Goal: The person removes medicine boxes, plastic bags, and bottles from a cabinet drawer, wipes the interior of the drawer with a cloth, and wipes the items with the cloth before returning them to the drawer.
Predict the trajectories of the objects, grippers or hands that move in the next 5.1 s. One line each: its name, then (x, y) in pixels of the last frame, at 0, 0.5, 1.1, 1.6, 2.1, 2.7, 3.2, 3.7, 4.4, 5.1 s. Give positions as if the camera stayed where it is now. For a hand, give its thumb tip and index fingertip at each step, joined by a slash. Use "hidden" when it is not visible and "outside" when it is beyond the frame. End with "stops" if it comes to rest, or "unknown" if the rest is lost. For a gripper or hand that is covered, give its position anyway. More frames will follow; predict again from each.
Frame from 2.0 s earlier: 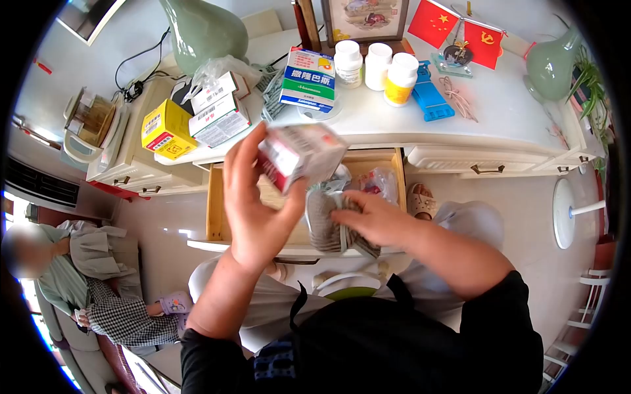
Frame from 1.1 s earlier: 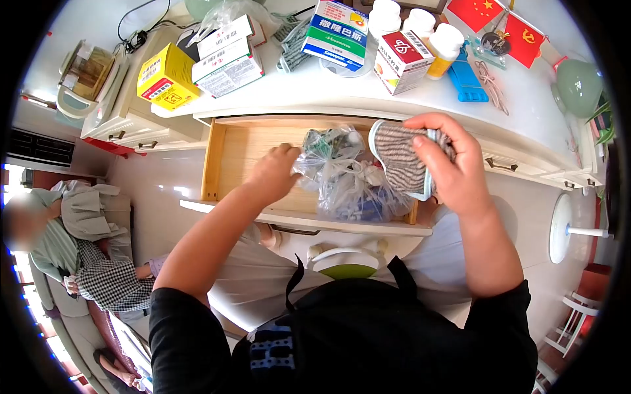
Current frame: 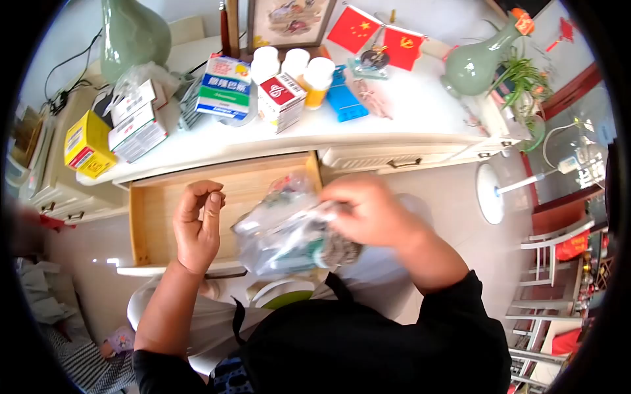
striped gray-brown cloth: (342, 250) (462, 113) (306, 256) (452, 190) (467, 108) (436, 108) (457, 113) (336, 205) (301, 224) (278, 183)
small clear plastic bag of green and silver packets: (281, 232) (454, 94) (429, 96) hidden hidden hidden hidden hidden hidden hidden
large clear plastic bag of blue and white packets: (294, 187) (284, 216) (279, 222) (395, 167) (448, 102) (425, 105) stops
left hand: (224, 202)/(223, 192) (271, 236)/(266, 209) (269, 225)/(275, 213) (230, 194)/(228, 177) (252, 216)/(254, 208) (257, 234)/(256, 224) (252, 243)/(248, 231) (260, 275)/(261, 263) (258, 270)/(258, 259) (259, 278)/(259, 258)
right hand: (325, 209)/(322, 201) (474, 89)/(472, 89) (298, 234)/(284, 189) (471, 127)/(458, 116) (484, 71)/(479, 72) (453, 74)/(455, 70) (474, 80)/(470, 74) (350, 163)/(348, 158) (316, 238)/(317, 237) (294, 166)/(287, 173)

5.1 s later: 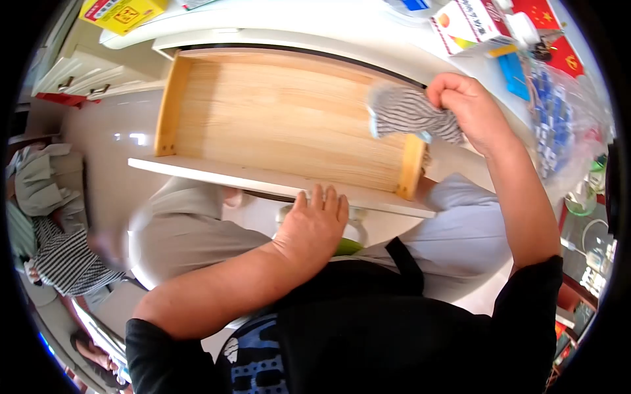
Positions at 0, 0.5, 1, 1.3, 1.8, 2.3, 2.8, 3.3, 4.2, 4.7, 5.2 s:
striped gray-brown cloth: (409, 113) (304, 141) (196, 141) (286, 157) (334, 133) (377, 172) (377, 115) (266, 85) (198, 125) (191, 120) (158, 126)
left hand: (328, 223)/(338, 197) (276, 186)/(269, 193) (270, 178)/(268, 175) (268, 178)/(268, 176) (266, 175)/(267, 175) (266, 175)/(268, 171) (270, 176)/(269, 175) (270, 175)/(263, 178) (284, 178)/(280, 176) (274, 175)/(264, 180) (274, 176)/(260, 176)
right hand: (439, 105)/(429, 108) (331, 161)/(312, 153) (218, 152)/(208, 156) (325, 171)/(314, 174) (363, 154)/(350, 149) (398, 182)/(399, 179) (380, 115)/(393, 112) (254, 96)/(261, 71) (183, 147)/(177, 146) (188, 135)/(175, 136) (162, 141)/(149, 142)

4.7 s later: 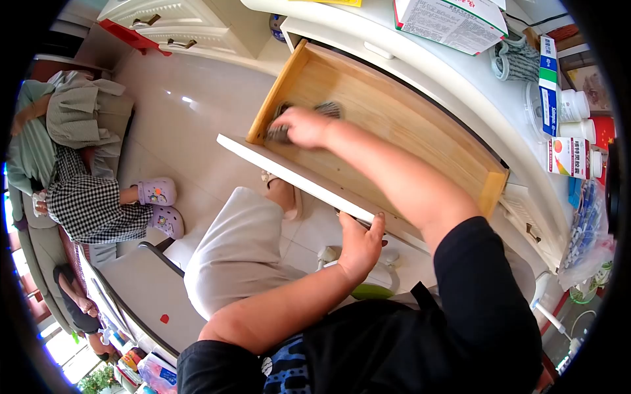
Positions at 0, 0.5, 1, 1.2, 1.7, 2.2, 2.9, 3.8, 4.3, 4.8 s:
striped gray-brown cloth: (296, 120) (261, 114) (316, 64) (358, 83) (469, 178) (352, 133) (308, 84) (452, 155) (470, 176) (452, 219)
left hand: (384, 214)/(366, 213) (383, 214)/(363, 207) (381, 211)/(362, 211) (381, 211)/(362, 211) (393, 237)/(375, 230) (340, 122)/(340, 116) (327, 72)/(310, 68) (467, 186)/(474, 159) (471, 207)/(485, 189) (447, 243)/(452, 239)
right hand: (288, 135)/(271, 129) (262, 131)/(243, 126) (330, 58)/(325, 44) (372, 79)/(372, 66) (484, 179)/(484, 164) (513, 254)/(520, 226) (476, 208)/(489, 194) (479, 209)/(494, 194) (480, 210)/(493, 197) (481, 210)/(492, 199)

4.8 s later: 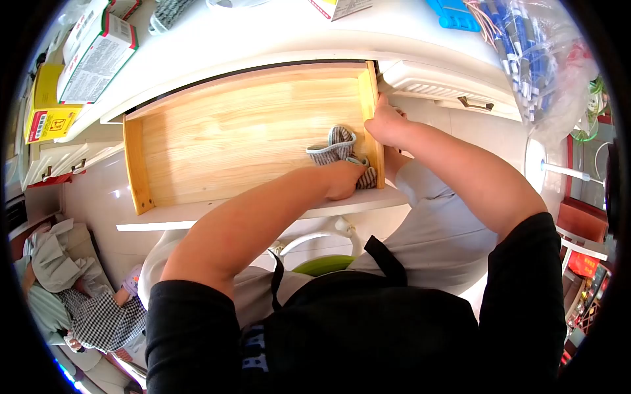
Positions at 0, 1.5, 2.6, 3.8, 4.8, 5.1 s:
striped gray-brown cloth: (342, 155) (160, 171) (142, 164) (144, 153) (268, 104) (323, 119)
left hand: (350, 183)/(360, 173) (154, 204)/(154, 201) (138, 182)/(126, 173) (134, 148)/(137, 149) (285, 120)/(284, 100) (319, 141)/(328, 125)
right hand: (367, 124)/(381, 102) (370, 119)/(375, 91) (371, 116)/(376, 89) (372, 120)/(378, 96) stops

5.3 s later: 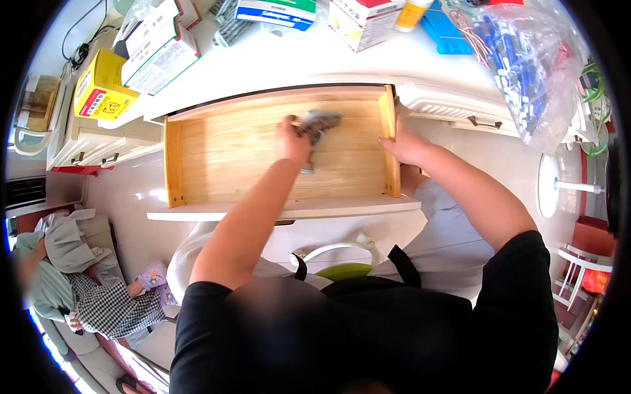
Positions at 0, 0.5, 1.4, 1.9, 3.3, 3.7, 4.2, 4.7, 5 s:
striped gray-brown cloth: (314, 130) (359, 113) (273, 196) (231, 196) (410, 151) (383, 158) (321, 217) (322, 225) (325, 220)
large clear plastic bag of blue and white packets: (529, 71) (529, 71) (529, 71) (529, 71) (529, 71) (529, 71) (529, 71) (524, 65) (554, 52)
left hand: (303, 134)/(294, 117) (348, 136)/(342, 112) (236, 206)/(246, 201) (225, 224)/(227, 206) (307, 220)/(301, 206) (306, 219)/(300, 200) (331, 211)/(336, 199) (316, 200)/(326, 200) (333, 214)/(338, 197)
right hand: (384, 144)/(402, 113) (414, 116)/(414, 103) (393, 125)/(391, 126) (391, 130)/(392, 135) (426, 142)/(417, 121) (391, 159)/(389, 147) (343, 239)/(328, 211) unknown

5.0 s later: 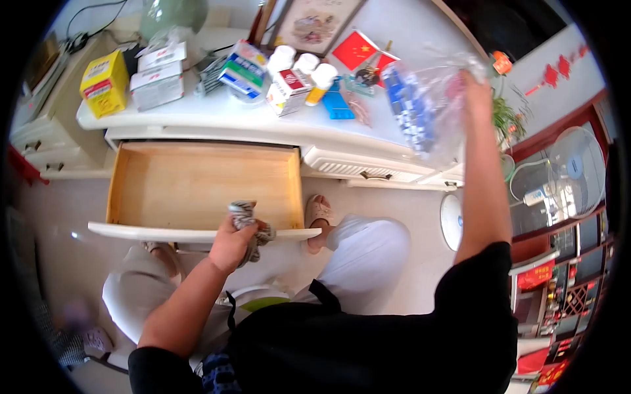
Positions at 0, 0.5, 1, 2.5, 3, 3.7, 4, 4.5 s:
striped gray-brown cloth: (250, 229) (264, 239) (238, 228) (218, 195) (225, 208) (210, 212) stops
large clear plastic bag of blue and white packets: (429, 106) (349, 146) (246, 197) (248, 196) (256, 194) (253, 189) (238, 194) (238, 198)
left hand: (257, 222)/(260, 212) (278, 245)/(273, 249) (238, 201)/(228, 182) (230, 195)/(220, 170) (235, 191)/(227, 178) (189, 171)/(198, 172) (188, 172)/(197, 171) (188, 178)/(197, 177)
right hand: (462, 75)/(466, 77) (395, 88)/(396, 78) (255, 192)/(250, 181) (270, 188)/(268, 176) (275, 173)/(272, 167) (297, 157)/(303, 155) (252, 199)/(252, 198) (258, 205)/(250, 187)

